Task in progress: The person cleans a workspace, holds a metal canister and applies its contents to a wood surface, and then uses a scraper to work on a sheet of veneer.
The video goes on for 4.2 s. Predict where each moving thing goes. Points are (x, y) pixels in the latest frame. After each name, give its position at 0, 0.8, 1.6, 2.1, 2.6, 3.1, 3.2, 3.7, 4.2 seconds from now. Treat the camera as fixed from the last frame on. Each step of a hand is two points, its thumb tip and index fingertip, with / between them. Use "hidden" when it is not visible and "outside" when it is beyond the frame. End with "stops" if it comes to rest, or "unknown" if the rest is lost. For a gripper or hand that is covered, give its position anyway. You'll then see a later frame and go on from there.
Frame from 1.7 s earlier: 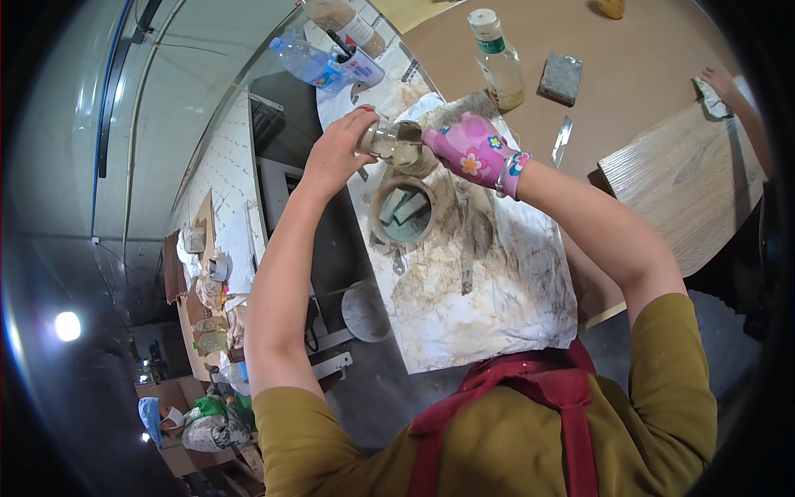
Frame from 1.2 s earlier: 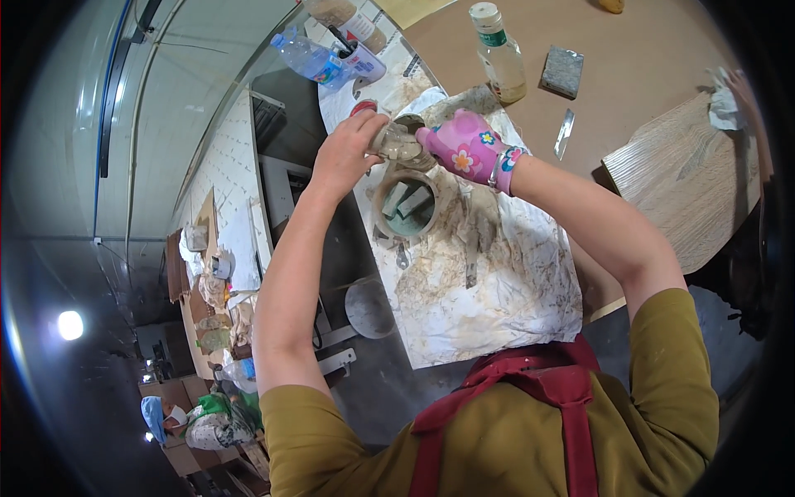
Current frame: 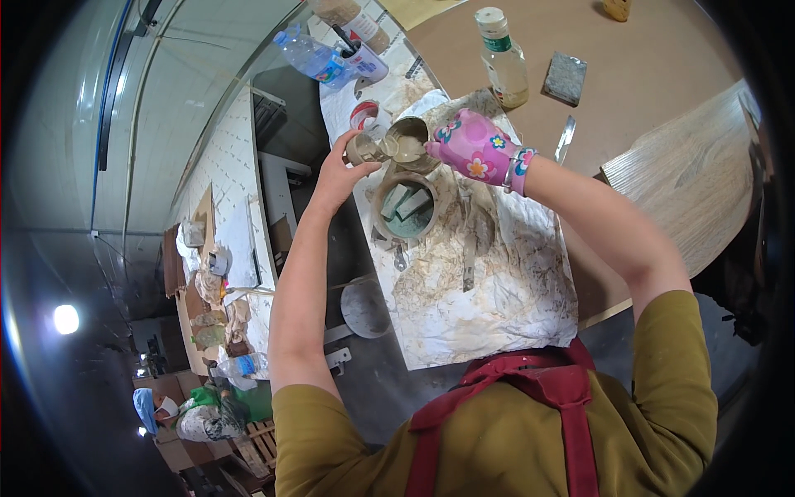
small cup of beige putty: (364, 150) (367, 150) (411, 217) (541, 322) (671, 437) hidden hidden hidden hidden
metal putty scraper: (412, 150) (444, 129) (422, 203) (570, 350) (681, 438) hidden hidden hidden hidden
left hand: (379, 167)/(363, 135) (378, 162)/(357, 144) (422, 248)/(396, 198) (526, 353)/(548, 291) (653, 453)/(684, 422) unknown
right hand: (447, 157)/(446, 152) (454, 119)/(455, 128) (444, 189)/(443, 189) (579, 357)/(581, 330) unknown

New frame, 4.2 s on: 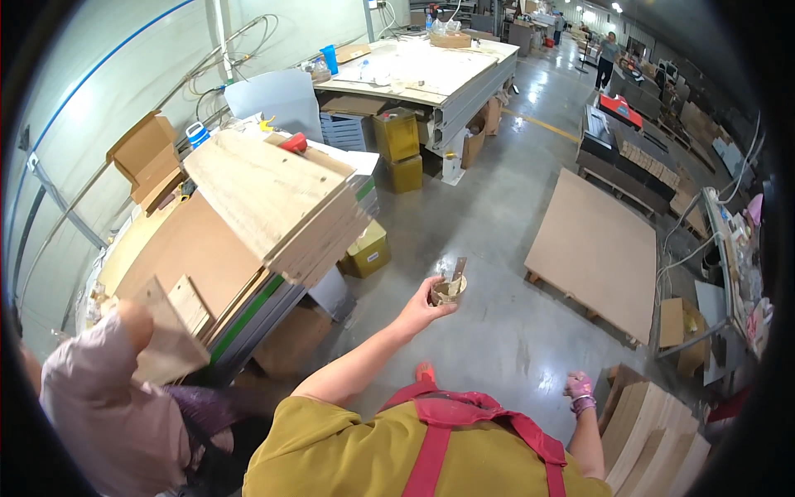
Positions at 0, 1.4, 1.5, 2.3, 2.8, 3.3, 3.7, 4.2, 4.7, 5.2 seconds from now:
small cup of beige putty: (447, 292) (488, 104) (491, 102) (517, 99) (522, 88) (499, 100) hidden hidden hidden hidden
metal putty scraper: (457, 275) (495, 98) (496, 95) (526, 89) (530, 86) (531, 98) (527, 105) (529, 100) (540, 68) (513, 50)
large stained beige rag: hidden hidden hidden (501, 98) (501, 98) (501, 98) (501, 98) (503, 99) (513, 65) (484, 51)
left hand: (455, 309)/(443, 280) (491, 110)/(484, 99) (494, 107)/(487, 97) (519, 101)/(514, 97) (524, 89)/(520, 87) (504, 100)/(497, 101) (487, 94)/(484, 100) (502, 96)/(501, 95) (503, 53)/(504, 56) (456, 68)/(452, 65)
right hand: (567, 379)/(564, 376) (498, 96)/(500, 93) (500, 93)/(503, 91) (532, 86)/(532, 89) (536, 86)/(535, 87) (537, 98)/(536, 99) (533, 104)/(532, 106) (536, 100)/(534, 101) (545, 68)/(542, 69) (519, 48)/(517, 50)

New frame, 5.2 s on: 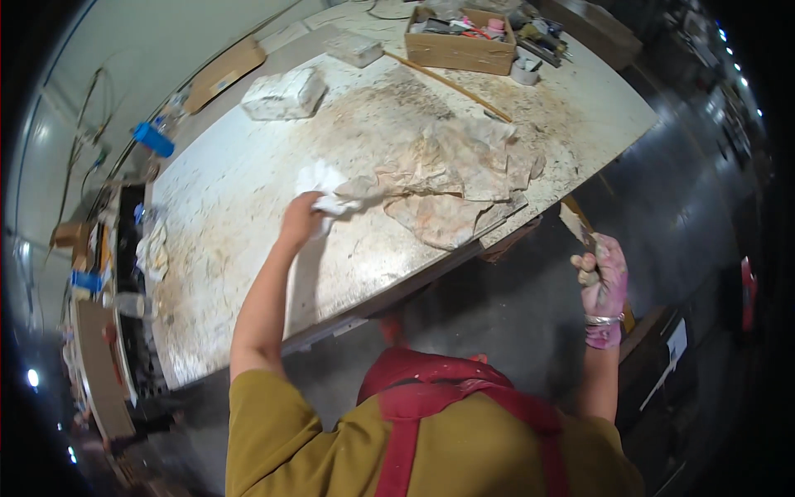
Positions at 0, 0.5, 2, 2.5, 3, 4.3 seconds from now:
metal putty scraper: (579, 229) (525, 199) (284, 255) (293, 257) (272, 266) (256, 276)
large stained beige rag: (447, 180) (450, 173) (258, 274) stops
crumpled white cloth: (325, 189) (302, 134) stops
clear plastic bottle with white cap: (128, 304) (128, 304) (128, 304) (137, 295) (154, 287) (297, 240)
left hand: (321, 213)/(322, 193) (416, 154)/(406, 133) (131, 318)/(130, 321) (150, 292)/(138, 299) (174, 299)/(160, 281) (266, 287)/(261, 281)
right hand: (605, 242)/(596, 236) (540, 215)/(537, 211) (294, 259)/(297, 262) (296, 260)/(301, 264) (279, 282)/(283, 250) (318, 277)/(313, 227)

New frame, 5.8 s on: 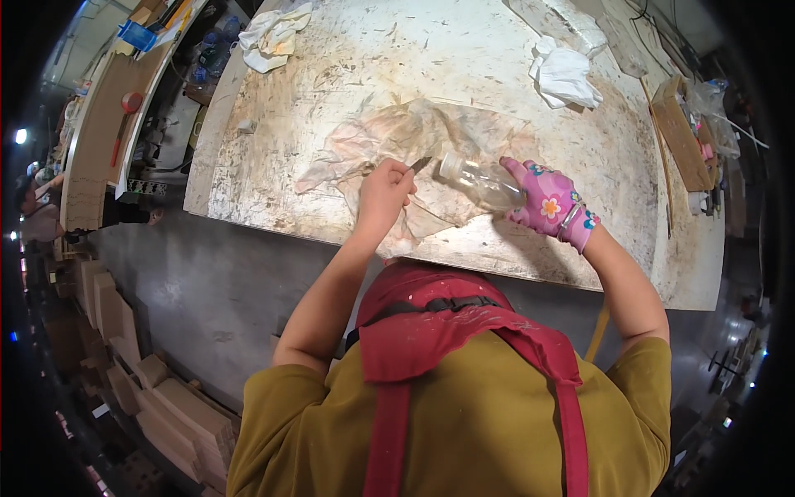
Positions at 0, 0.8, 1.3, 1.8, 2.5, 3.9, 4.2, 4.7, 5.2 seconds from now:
metal putty scraper: (419, 166) (424, 165) (425, 169) (431, 161) (422, 166) (434, 174) (433, 174) (430, 179) (397, 175)
clear plastic bottle with white cap: (484, 184) (483, 170) (485, 172) (491, 167) (493, 170) (497, 175) (492, 176) (512, 192) (637, 96)
left hand: (409, 174)/(408, 176) (411, 178)/(411, 170) (403, 188)/(416, 179) (405, 179)/(415, 174) (408, 175)/(394, 177) (403, 190)/(407, 186) (405, 188)/(409, 184) (405, 190)/(407, 188) (375, 187)/(369, 187)
right hand: (516, 213)/(510, 161) (525, 191)/(507, 146) (527, 193)/(508, 151) (534, 186)/(511, 139) (540, 190)/(519, 146) (541, 196)/(516, 150) (537, 195)/(513, 151) (520, 228)/(535, 175) (620, 109)/(649, 100)

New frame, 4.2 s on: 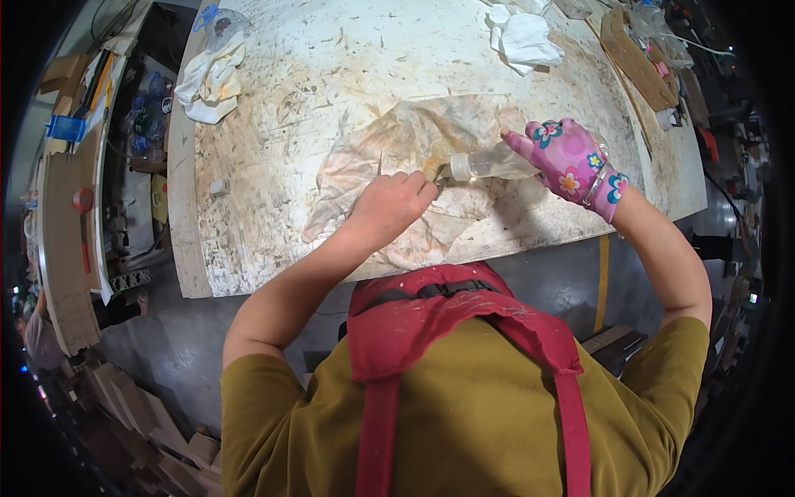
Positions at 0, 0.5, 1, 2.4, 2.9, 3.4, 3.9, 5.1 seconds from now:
metal putty scraper: (441, 178) (438, 183) (399, 188) (429, 202) (441, 196) (439, 198) (439, 197) (449, 189)
clear plastic bottle with white cap: (498, 163) (520, 173) (602, 45) (608, 55) stops
thin dark metal blade: hidden (649, 149) (649, 149) (640, 127) (467, 184) (446, 192) (455, 169) (455, 175)
left hand: (417, 200)/(420, 195) (418, 203)/(419, 199) (385, 208)/(379, 210) (430, 219)/(432, 233) (449, 211)/(450, 226) (446, 215)/(447, 227) (445, 218)/(447, 227) (452, 213)/(455, 227)
right hand: (545, 171)/(513, 134) (536, 205)/(535, 150) (587, 60)/(610, 44) (633, 140)/(632, 134) (489, 197)/(483, 182) (471, 209)/(470, 199) (479, 192)/(480, 177) (479, 202)/(476, 182)

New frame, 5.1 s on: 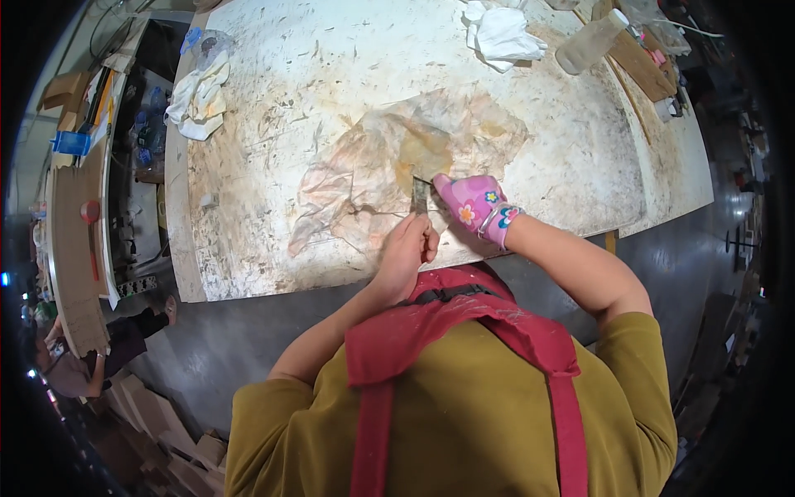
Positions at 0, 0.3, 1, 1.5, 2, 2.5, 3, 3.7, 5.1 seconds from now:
metal putty scraper: (420, 196) (416, 203) (424, 208) (439, 211) (424, 200) (422, 199) (415, 198) (414, 201) (396, 185)
thin dark metal blade: (425, 181) (432, 185) (444, 191) (443, 210) (429, 208) (427, 190) (423, 203) (422, 186) (407, 180)
left hand: (424, 220)/(427, 234) (415, 226)/(421, 238) (418, 225)/(429, 232) (429, 228)/(434, 233) (425, 217)/(425, 221) (419, 214)/(422, 220) (416, 215)/(417, 223) (414, 220)/(417, 225) (405, 198)/(400, 205)
right hand: (455, 207)/(452, 187) (459, 208)/(455, 192) (464, 210)/(459, 195) (469, 223)/(466, 212) (463, 220)/(460, 210) (452, 210)/(452, 202) (459, 222)/(456, 206) (459, 223)/(453, 196) (434, 195)/(437, 192)

